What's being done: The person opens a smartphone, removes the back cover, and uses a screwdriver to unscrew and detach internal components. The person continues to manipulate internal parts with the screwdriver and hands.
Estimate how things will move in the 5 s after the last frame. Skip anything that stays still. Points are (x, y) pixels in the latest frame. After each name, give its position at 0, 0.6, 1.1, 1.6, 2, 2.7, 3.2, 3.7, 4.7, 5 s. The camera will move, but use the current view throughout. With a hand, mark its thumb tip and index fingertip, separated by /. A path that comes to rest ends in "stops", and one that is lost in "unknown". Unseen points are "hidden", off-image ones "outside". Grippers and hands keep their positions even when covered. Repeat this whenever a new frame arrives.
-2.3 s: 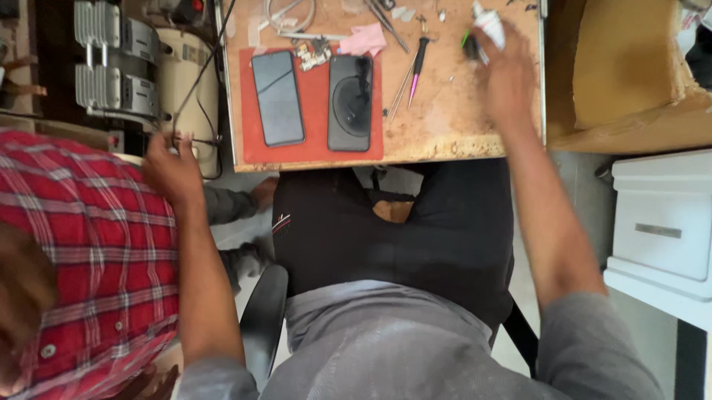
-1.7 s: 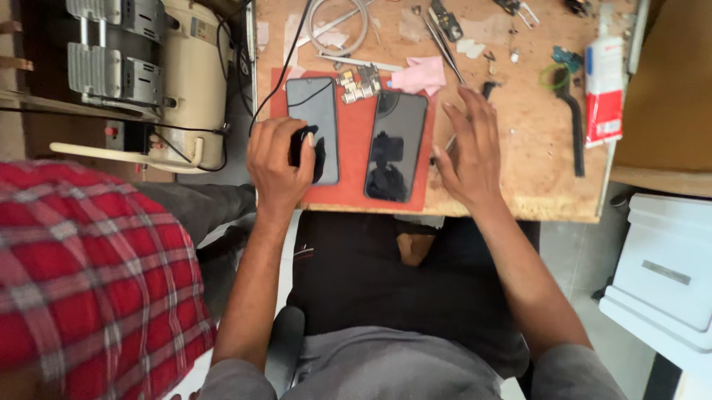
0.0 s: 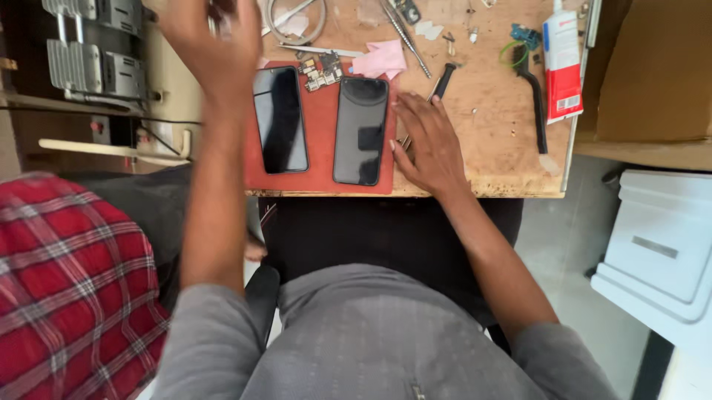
blue smartphone with notch screen: (280, 119) (280, 119) (280, 119) (280, 119) (323, 173) (355, 178) (355, 178) (355, 178) (355, 178) (366, 160)
dark smartphone with punch-hole screen: (360, 130) (360, 130) (360, 130) (360, 130) (405, 174) (446, 175) (446, 175) (446, 175) (482, 162) (478, 165)
red work mat: (319, 128) (319, 128) (319, 128) (319, 173) (364, 168) (398, 171) stops
metal tweezers: (407, 141) (407, 141) (407, 141) (407, 141) (407, 141) (460, 147) (484, 149) (509, 119) (510, 126) (510, 126)
pink cloth: (379, 60) (379, 60) (379, 60) (379, 60) (379, 60) (413, 106) hidden hidden hidden hidden
small circuit board: (320, 71) (320, 71) (324, 124) hidden hidden hidden hidden hidden hidden hidden
tiny dark metal phone part: hidden hidden hidden (336, 143) (336, 143) (336, 143) (416, 155) (313, 119) (311, 125) (311, 125)
left hand: outside (345, 154)/(306, 118) (285, 155)/(244, 136) (289, 168)/(246, 142) (327, 180)/(288, 144) (343, 185)/(321, 149) (409, 159)/(404, 154) (316, 123)/(308, 121) outside (384, 157)/(327, 121)
right hand: (396, 150)/(398, 114) (451, 129)/(444, 126) (341, 121)/(337, 97) unknown

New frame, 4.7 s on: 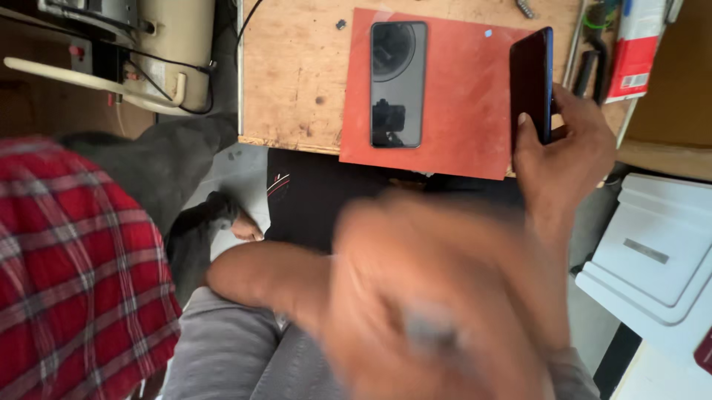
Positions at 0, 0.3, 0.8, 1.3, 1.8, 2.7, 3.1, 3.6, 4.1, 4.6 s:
blue smartphone with notch screen: (397, 84) (394, 81) (416, 78) (306, 130) (313, 148) (449, 78) (447, 105) (439, 109) stops
dark smartphone with punch-hole screen: (531, 91) (525, 94) (505, 93) (402, 98) (299, 52) (300, 70) stops
phone back cover, iridescent outside and black inside: hidden hidden hidden (310, 130) (319, 142) (414, 115) (447, 105) (441, 110) (443, 112) (450, 136)
left hand: outside (415, 80)/(355, 25) (435, 89)/(396, 36) (309, 105)/(340, 110) (294, 107)/(345, 100) (423, 67)/(410, 63) (374, 103)/(405, 87) (411, 151)/(416, 79) (416, 144)/(428, 83) (416, 151)/(415, 134)
right hand: (523, 121)/(549, 92) (518, 117)/(544, 84) (503, 110)/(533, 78) (405, 115)/(416, 78) (323, 75)/(329, 51) (485, 120)/(492, 85) (483, 118)/(480, 114) (459, 143)/(479, 107) (475, 149)/(495, 88) (483, 153)/(500, 135)

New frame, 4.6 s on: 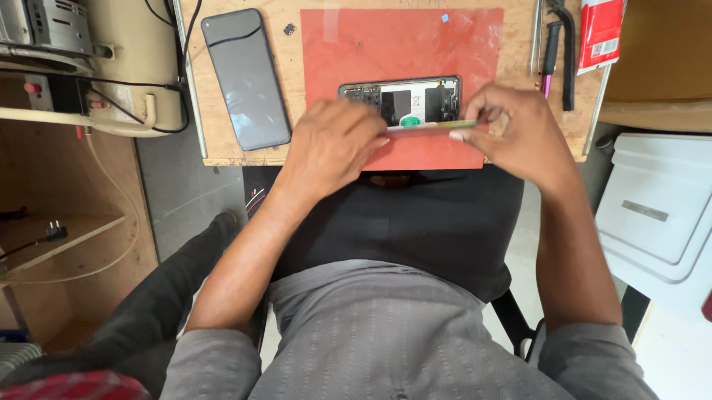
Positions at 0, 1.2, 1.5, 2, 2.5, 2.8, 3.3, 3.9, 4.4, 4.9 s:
phone back cover, iridescent outside and black inside: (417, 127) (412, 34) (413, 40) (415, 45) (407, 44) stops
black and purple screwdriver: (550, 64) (550, 64) (550, 64) (550, 64) (552, 33) (553, 53) (510, 51) (502, 64) (489, 71) (488, 59)
left hand: (384, 145)/(380, 128) (365, 83)/(390, 54) (358, 75)/(393, 36) (355, 67)/(398, 34) (361, 144)/(369, 71) (365, 144)/(362, 78) (373, 137)/(362, 79) stops
right hand: (456, 140)/(471, 120) (435, 141)/(452, 100) (430, 140)/(451, 95) (445, 131)/(465, 91) (547, 60)/(561, 31) (558, 49)/(628, 16) (491, 53)/(573, 24) (477, 66)/(545, 47) (474, 70)/(515, 60) (488, 66)/(514, 38)

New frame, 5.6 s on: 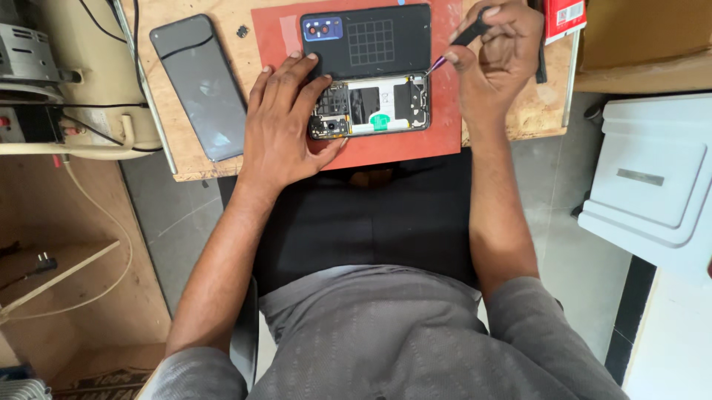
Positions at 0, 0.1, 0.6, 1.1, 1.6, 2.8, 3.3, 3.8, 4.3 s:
black and purple screwdriver: (458, 42) (457, 44) (462, 47) (465, 46) (505, 41) (448, 47) (432, 52) (439, 44) (443, 41)
left hand: (346, 137)/(326, 80) (352, 135)/(327, 78) (414, 81)/(417, 69) (428, 77)/(421, 62) (412, 71)/(421, 59) (381, 57)/(378, 52) (390, 106)/(393, 94) stops
right hand: (450, 44)/(491, 13) (459, 46)/(481, 17) (455, 52)/(492, 20) (451, 52)/(497, 24) (493, 42)/(568, 3) (438, 52)/(481, 19) (409, 59)/(444, 37) (437, 47)/(461, 19) (424, 54)/(458, 18)

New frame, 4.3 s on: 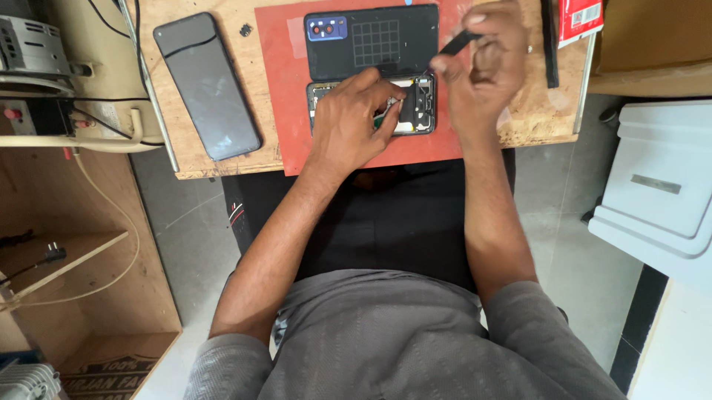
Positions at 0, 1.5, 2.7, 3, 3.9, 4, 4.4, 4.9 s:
black and purple screwdriver: (452, 47) (449, 46) (472, 82) (461, 88) (438, 104) (446, 99) (450, 95) (449, 78)
left hand: (395, 104)/(396, 99) (408, 91)/(409, 76) (412, 50)/(408, 47) (423, 50)/(417, 48) outside (480, 344)/(477, 334) (409, 45)/(404, 48) (395, 96)/(411, 81)
right hand: (433, 59)/(468, 22) (434, 50)/(473, 11) (461, 87)/(505, 55) (446, 93)/(489, 68) (426, 111)/(448, 90) (426, 106)/(464, 84) (449, 92)/(479, 75) (442, 76)/(467, 52)

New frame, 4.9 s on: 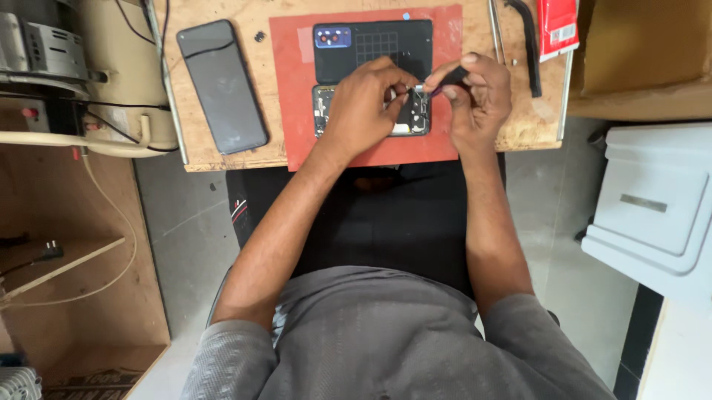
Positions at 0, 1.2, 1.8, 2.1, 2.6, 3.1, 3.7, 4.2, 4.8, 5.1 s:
black and purple screwdriver: (448, 80) (441, 83) (448, 79) (445, 81) (448, 80) (447, 81) (446, 84) (480, 85) (447, 96) (441, 103)
left hand: (398, 99)/(413, 85) (406, 97)/(409, 88) (406, 97)/(416, 83) (408, 96)/(416, 85) (416, 108)/(415, 98) (425, 104)/(419, 96) (425, 103)/(417, 93) (420, 95)/(418, 88) (400, 34)/(386, 34) (404, 35)/(394, 35)
right hand: (442, 80)/(466, 55) (432, 94)/(452, 68) (430, 84)/(456, 60) (441, 86)/(458, 61) (451, 81)/(462, 58) (446, 82)/(464, 63) (447, 76)/(464, 58) (466, 87)/(510, 63) (432, 105)/(466, 76) (426, 102)/(453, 89)

